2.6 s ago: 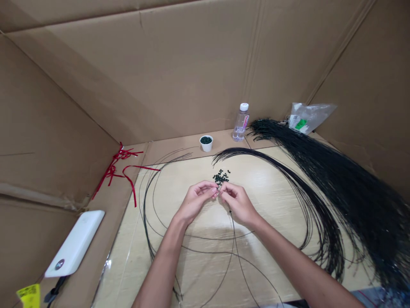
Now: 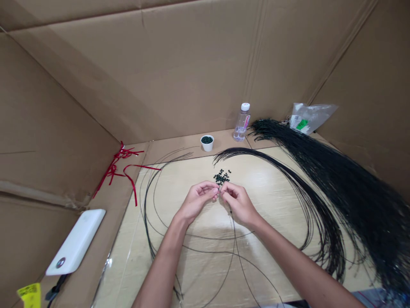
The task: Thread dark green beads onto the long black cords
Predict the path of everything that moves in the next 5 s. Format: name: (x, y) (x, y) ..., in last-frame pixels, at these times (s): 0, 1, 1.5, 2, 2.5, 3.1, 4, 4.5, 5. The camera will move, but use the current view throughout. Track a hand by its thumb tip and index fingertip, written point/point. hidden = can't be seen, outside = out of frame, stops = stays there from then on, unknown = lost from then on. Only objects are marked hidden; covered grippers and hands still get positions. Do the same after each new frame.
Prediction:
long black cords with beads: (234, 234) (229, 232) (225, 229) (231, 228) (231, 229) stops
left hand: (220, 191)/(220, 189) (218, 186)/(217, 190) (212, 181)/(211, 186) (215, 188)/(216, 188) (215, 191)/(217, 192) (221, 188)/(217, 185) stops
right hand: (221, 194)/(224, 201) (218, 192)/(221, 197) (218, 194)/(222, 200) (224, 186)/(225, 191) (224, 188)/(225, 191) (222, 190)/(223, 194) stops

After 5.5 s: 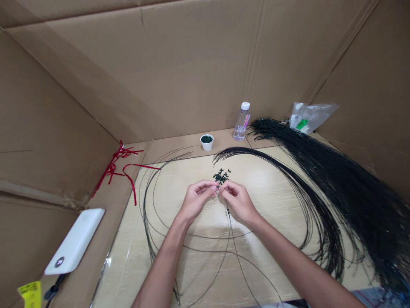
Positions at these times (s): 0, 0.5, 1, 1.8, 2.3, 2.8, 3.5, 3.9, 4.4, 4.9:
left hand: (220, 188)/(219, 185) (220, 188)/(219, 186) (220, 188)/(219, 188) (222, 191)/(219, 192) (220, 189)/(216, 191) (213, 186)/(211, 188) (215, 190)/(217, 190) (217, 186)/(217, 187) (217, 184)/(218, 182) (219, 186)/(218, 182)

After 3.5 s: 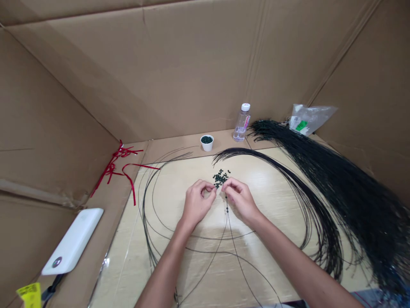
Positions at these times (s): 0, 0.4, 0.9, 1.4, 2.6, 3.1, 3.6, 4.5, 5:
left hand: (214, 191)/(217, 191) (217, 187)/(217, 188) (217, 184)/(218, 182) stops

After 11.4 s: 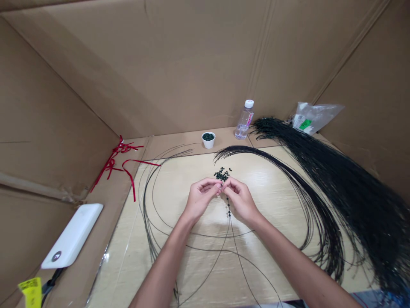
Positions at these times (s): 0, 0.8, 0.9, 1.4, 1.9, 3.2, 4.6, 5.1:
left hand: (224, 185)/(222, 184) (224, 185)/(222, 184) (224, 185)/(222, 184) (224, 186)/(222, 186) (221, 186)/(219, 185) (219, 184)/(218, 185) (222, 190)/(225, 192) (228, 198)/(227, 197)
right hand: (221, 188)/(224, 193) (221, 189)/(223, 194) (221, 189)/(223, 194) (220, 189)/(222, 194) (218, 187)/(219, 193) (219, 189)/(222, 194) (225, 187)/(223, 193) (226, 179)/(227, 185)

